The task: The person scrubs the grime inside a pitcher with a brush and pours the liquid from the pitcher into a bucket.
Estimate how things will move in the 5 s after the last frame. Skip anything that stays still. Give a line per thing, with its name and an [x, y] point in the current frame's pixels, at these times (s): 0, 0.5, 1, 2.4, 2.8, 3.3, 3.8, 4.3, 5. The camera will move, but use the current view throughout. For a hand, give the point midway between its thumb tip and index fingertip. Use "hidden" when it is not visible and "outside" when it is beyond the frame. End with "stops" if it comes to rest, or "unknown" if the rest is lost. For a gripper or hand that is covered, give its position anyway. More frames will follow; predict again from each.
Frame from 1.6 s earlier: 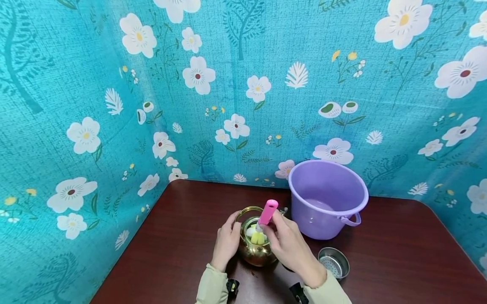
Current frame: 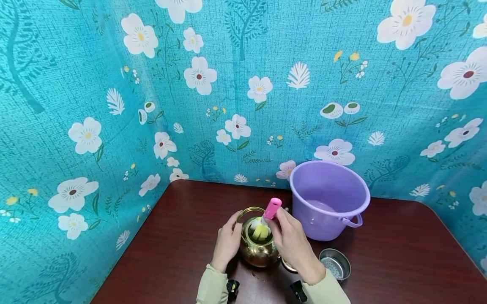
sponge brush with pink handle: [267, 219] [269, 219] [269, 220] [279, 225] [275, 230] [273, 230] [276, 219] [273, 213] [264, 218]
right hand: [271, 219] [273, 221] [273, 222] [281, 226] [275, 233] [275, 233] [281, 219] [276, 214] [267, 221]

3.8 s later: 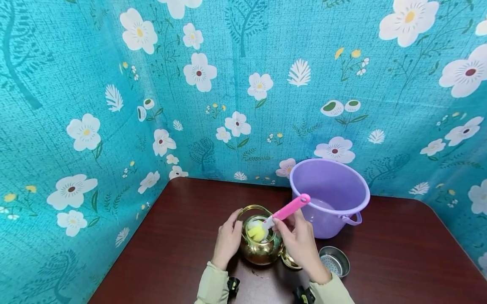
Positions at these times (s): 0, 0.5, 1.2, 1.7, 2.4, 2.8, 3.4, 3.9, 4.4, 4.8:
sponge brush with pink handle: [276, 217] [273, 211] [264, 216] [262, 220] [265, 223] [268, 222] stops
right hand: [281, 217] [276, 212] [267, 219] [266, 224] [266, 226] [269, 224] [272, 223] stops

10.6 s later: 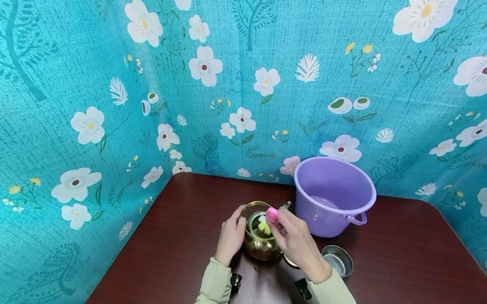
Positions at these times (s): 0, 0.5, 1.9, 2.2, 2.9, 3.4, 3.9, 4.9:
sponge brush with pink handle: [269, 219] [271, 223] [276, 216] [279, 213] [276, 210] [272, 213] [268, 217] [268, 218]
right hand: [272, 221] [273, 223] [277, 219] [279, 216] [277, 212] [273, 216] [270, 220] [269, 220]

